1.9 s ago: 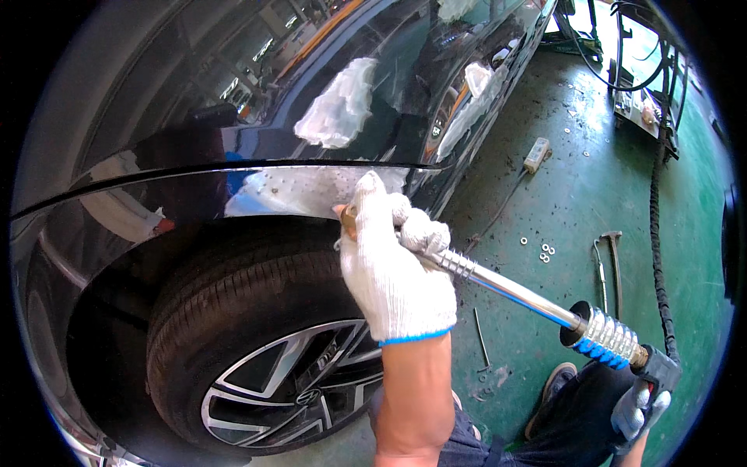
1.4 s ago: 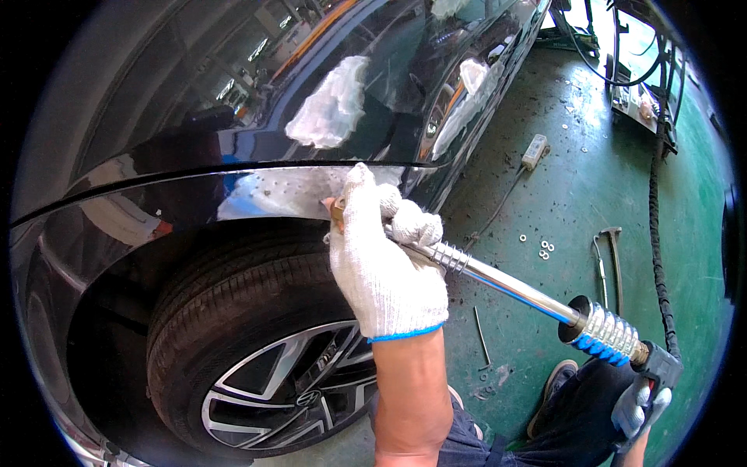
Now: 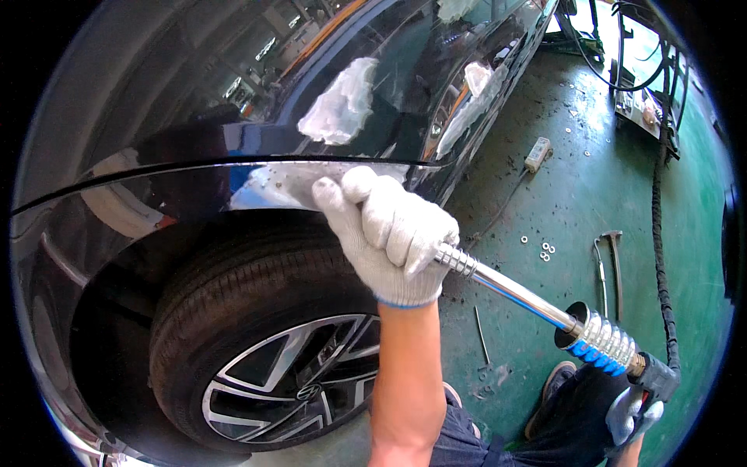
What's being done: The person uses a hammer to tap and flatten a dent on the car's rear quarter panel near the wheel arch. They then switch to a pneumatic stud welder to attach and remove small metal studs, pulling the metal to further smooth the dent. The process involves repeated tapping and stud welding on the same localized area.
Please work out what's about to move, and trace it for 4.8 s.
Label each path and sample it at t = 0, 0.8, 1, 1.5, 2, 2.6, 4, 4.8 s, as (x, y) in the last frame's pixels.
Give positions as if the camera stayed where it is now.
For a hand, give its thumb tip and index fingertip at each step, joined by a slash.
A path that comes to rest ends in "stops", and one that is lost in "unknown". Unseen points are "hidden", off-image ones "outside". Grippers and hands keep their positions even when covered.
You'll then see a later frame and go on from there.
left hand: (314, 185)/(345, 201) (354, 166)/(367, 207) (347, 176)/(371, 181) (576, 290)/(580, 262) (420, 222)/(437, 206) (371, 179)/(387, 203) (353, 174)/(376, 183) (575, 272)/(584, 256)
right hand: (672, 389)/(642, 391) (668, 388)/(639, 390) (667, 387)/(637, 389) (661, 395)/(633, 394) (661, 396)/(632, 399) (664, 394)/(645, 368) (657, 391)/(634, 375) (659, 399)/(633, 405)

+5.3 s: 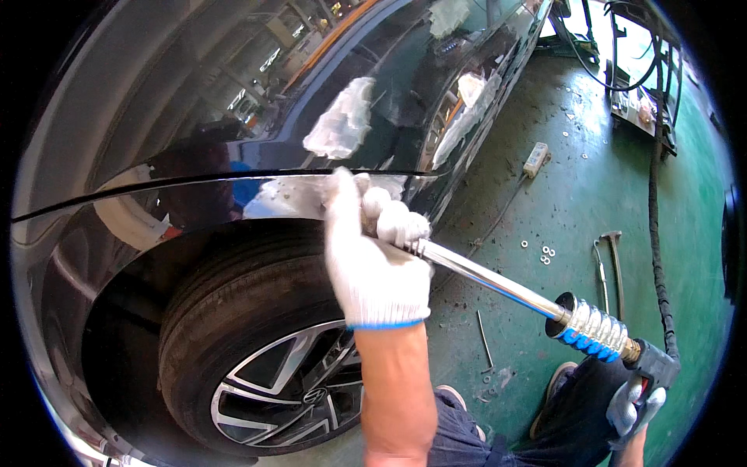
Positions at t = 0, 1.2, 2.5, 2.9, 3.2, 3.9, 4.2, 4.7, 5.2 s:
stud welder gun with slide hammer: (509, 288) (511, 287) (527, 290) (515, 290) (510, 288) (509, 285) (511, 290) (523, 292) (519, 299)
left hand: (326, 186)/(363, 186) (369, 193)/(380, 206) (578, 274)/(585, 251) (350, 182)/(382, 195) (341, 187)/(373, 196) (356, 181)/(372, 208) (350, 185)/(371, 197) (546, 261)/(554, 245) (323, 189)/(350, 200)

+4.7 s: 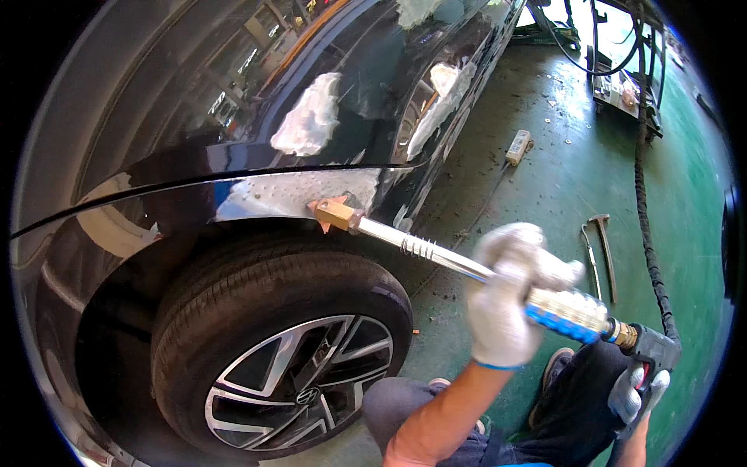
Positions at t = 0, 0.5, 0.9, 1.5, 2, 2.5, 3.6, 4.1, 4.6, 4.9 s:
left hand: (524, 248)/(532, 231) (288, 188)/(312, 198) (343, 186)/(361, 213) (334, 183)/(351, 210) (330, 182)/(348, 203) (535, 256)/(545, 243) (344, 192)/(357, 218) (340, 187)/(353, 206) (333, 188)/(353, 202) (541, 260)/(549, 248)
right hand: (669, 370)/(635, 387) (657, 384)/(629, 387) (672, 367)/(647, 366) (666, 366)/(638, 371) (661, 370)/(636, 360) (665, 369)/(635, 378) (668, 362)/(638, 372) (666, 362)/(634, 372) stops

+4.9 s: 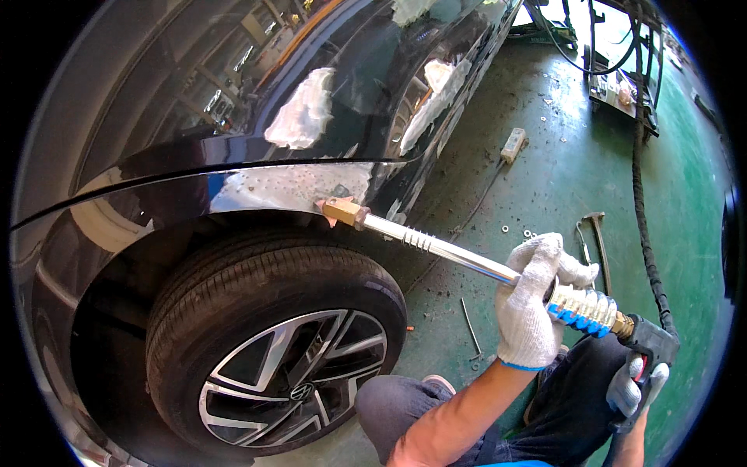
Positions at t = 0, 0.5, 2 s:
stud welder gun with slide hammer: (507, 276) (518, 273) (521, 273)
left hand: (547, 250)/(556, 239) (390, 197)/(420, 198) (432, 197)/(454, 204)

